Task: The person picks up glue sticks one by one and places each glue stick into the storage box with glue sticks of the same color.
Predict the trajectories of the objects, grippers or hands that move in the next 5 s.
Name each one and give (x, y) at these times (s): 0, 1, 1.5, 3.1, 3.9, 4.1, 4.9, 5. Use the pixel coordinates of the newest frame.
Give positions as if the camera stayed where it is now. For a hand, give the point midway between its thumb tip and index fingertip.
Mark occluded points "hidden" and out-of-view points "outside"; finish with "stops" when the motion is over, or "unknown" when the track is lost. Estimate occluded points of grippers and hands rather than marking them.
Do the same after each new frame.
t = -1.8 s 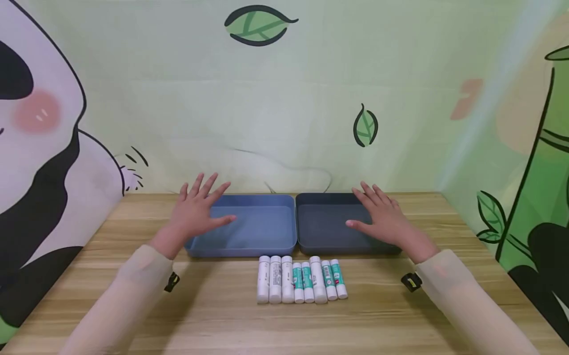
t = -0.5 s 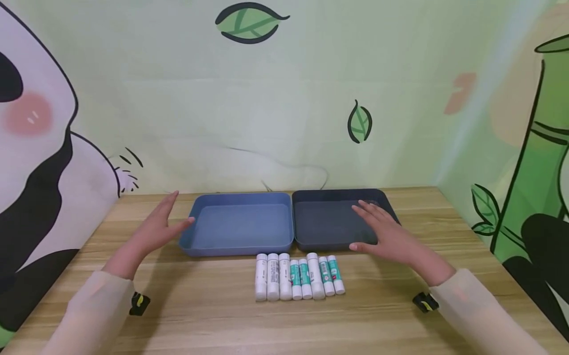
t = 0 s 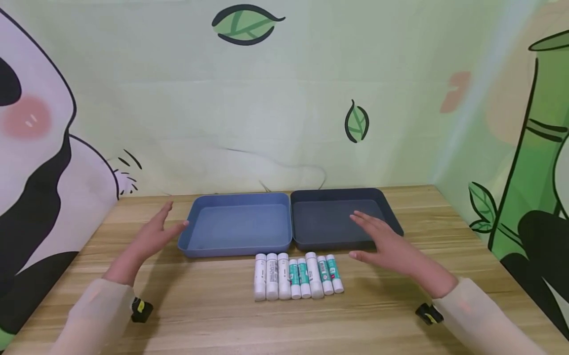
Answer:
left hand: (186, 207) (189, 217) (189, 221) (189, 224) unknown
right hand: (342, 230) (335, 244) (333, 251) (325, 258) stops

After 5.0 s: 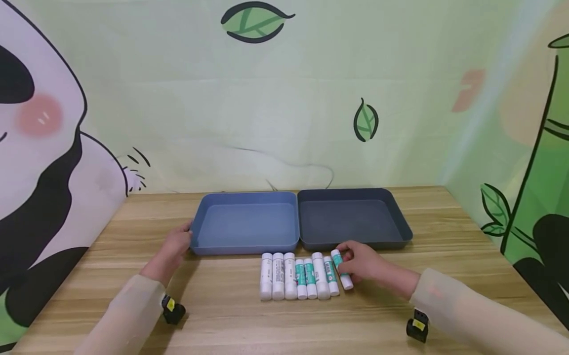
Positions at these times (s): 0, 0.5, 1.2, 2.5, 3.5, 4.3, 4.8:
green and white glue stick: (342, 269) (344, 256) (347, 239) (371, 159) (379, 164) (380, 199) (381, 211)
right hand: (331, 255) (332, 243) (334, 225) (359, 156) (369, 161) (370, 196) (372, 209)

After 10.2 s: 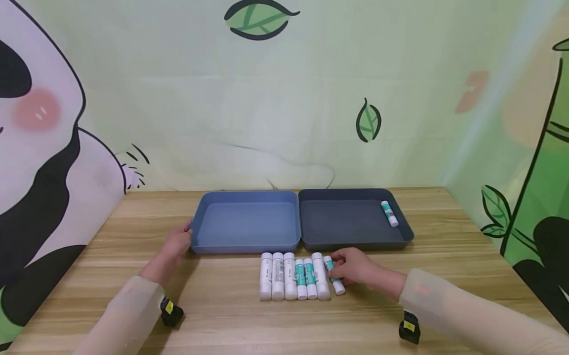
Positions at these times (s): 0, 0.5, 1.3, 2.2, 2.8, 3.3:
green and white glue stick: (334, 275) (335, 274) (339, 269) (347, 238) (361, 194) (386, 144)
right hand: (323, 260) (324, 259) (328, 255) (335, 224) (349, 183) (371, 140)

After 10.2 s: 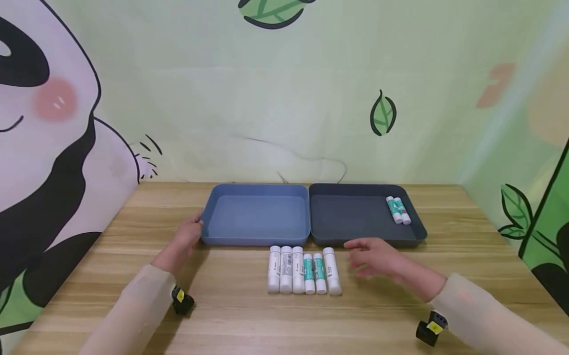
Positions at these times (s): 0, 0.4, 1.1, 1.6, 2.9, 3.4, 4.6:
white glue stick: (333, 271) (333, 271) (332, 271) (332, 271) (337, 253) (339, 219) (329, 155)
right hand: (339, 246) (334, 253) (325, 253) (325, 252) (325, 236) (329, 204) (321, 149)

